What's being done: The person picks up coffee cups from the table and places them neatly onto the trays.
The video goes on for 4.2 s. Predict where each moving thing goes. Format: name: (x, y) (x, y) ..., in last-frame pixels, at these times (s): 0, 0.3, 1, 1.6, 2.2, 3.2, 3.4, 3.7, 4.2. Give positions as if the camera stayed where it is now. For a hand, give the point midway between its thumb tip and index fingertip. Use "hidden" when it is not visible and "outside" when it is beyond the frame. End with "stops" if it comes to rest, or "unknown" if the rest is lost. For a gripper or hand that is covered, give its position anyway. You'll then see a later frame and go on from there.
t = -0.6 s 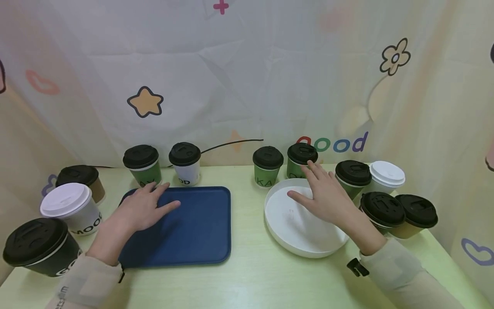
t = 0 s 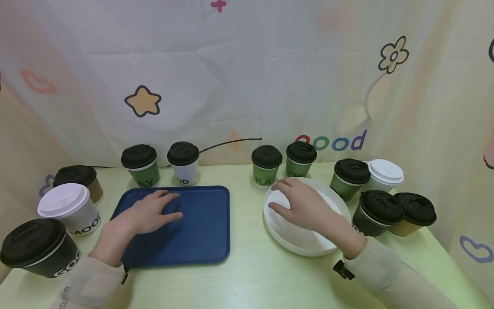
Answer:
blue rectangular tray: (169, 225) (169, 225) (169, 225) (168, 225) (174, 228) (183, 233) stops
left hand: (187, 202) (191, 210) (193, 216) (194, 216) (199, 219) (205, 223) (200, 223) (189, 219) (177, 227)
right hand: (271, 195) (255, 206) (230, 237) (228, 238) (234, 241) (245, 248) stops

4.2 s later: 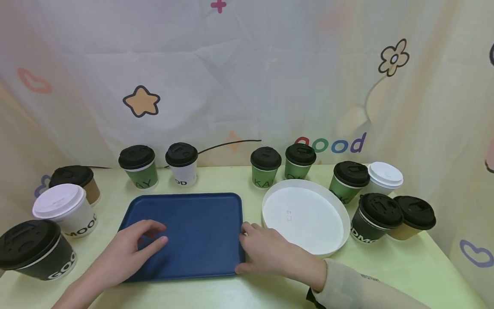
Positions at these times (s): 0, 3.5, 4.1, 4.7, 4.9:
black coffee cup with black lid: (36, 251) (56, 242) (126, 221) (173, 212) (183, 207)
left hand: (174, 229) (76, 242) (138, 220) (183, 210) (192, 206)

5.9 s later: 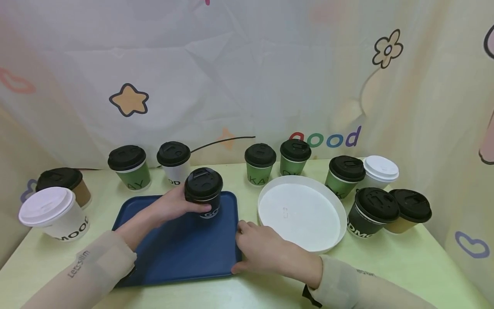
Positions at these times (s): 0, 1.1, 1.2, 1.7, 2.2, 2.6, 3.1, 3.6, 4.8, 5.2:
black coffee cup with black lid: (204, 193) (214, 190) stops
white coffee cup with white lid: (54, 214) (54, 214) (54, 214) (54, 214) (54, 214) (54, 214) (54, 214) (54, 214) hidden (79, 204)
left hand: (213, 191) (217, 196) (211, 199) (183, 213) (137, 228) (111, 243) unknown

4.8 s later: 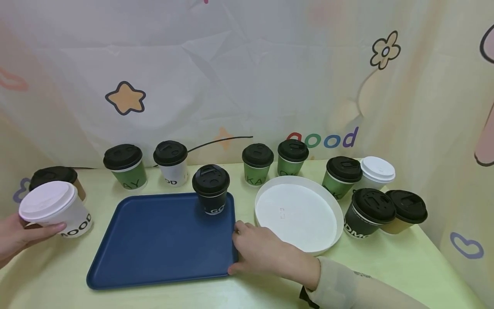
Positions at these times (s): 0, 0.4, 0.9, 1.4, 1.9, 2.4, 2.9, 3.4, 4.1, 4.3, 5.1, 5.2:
white coffee cup with white lid: hidden (73, 203) (112, 200) (147, 203) (163, 198) (170, 193) stops

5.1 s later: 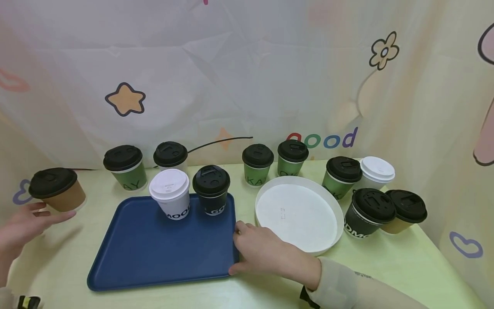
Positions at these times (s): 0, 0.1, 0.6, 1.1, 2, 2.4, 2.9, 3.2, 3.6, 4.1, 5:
brown coffee cup with black lid: (58, 190) (58, 190) (58, 189) (66, 190) (76, 191) (80, 192) (101, 192) (118, 198) (135, 202) stops

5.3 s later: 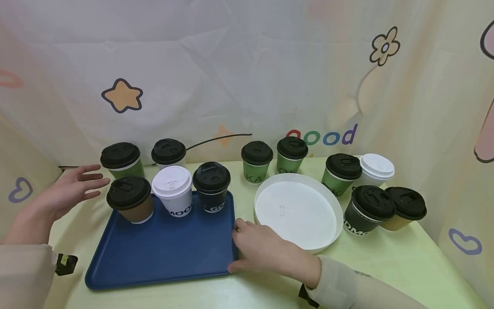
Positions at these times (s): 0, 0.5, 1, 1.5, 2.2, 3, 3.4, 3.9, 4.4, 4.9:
green coffee cup with black lid: (123, 164) (124, 164) (124, 164) (118, 167) (93, 177) (79, 195) (75, 205) (88, 221) (103, 232) (112, 237)
left hand: (114, 171) (121, 161) (128, 159) (121, 162) (105, 167) (93, 182) (85, 194) (92, 210) (108, 222) (120, 227)

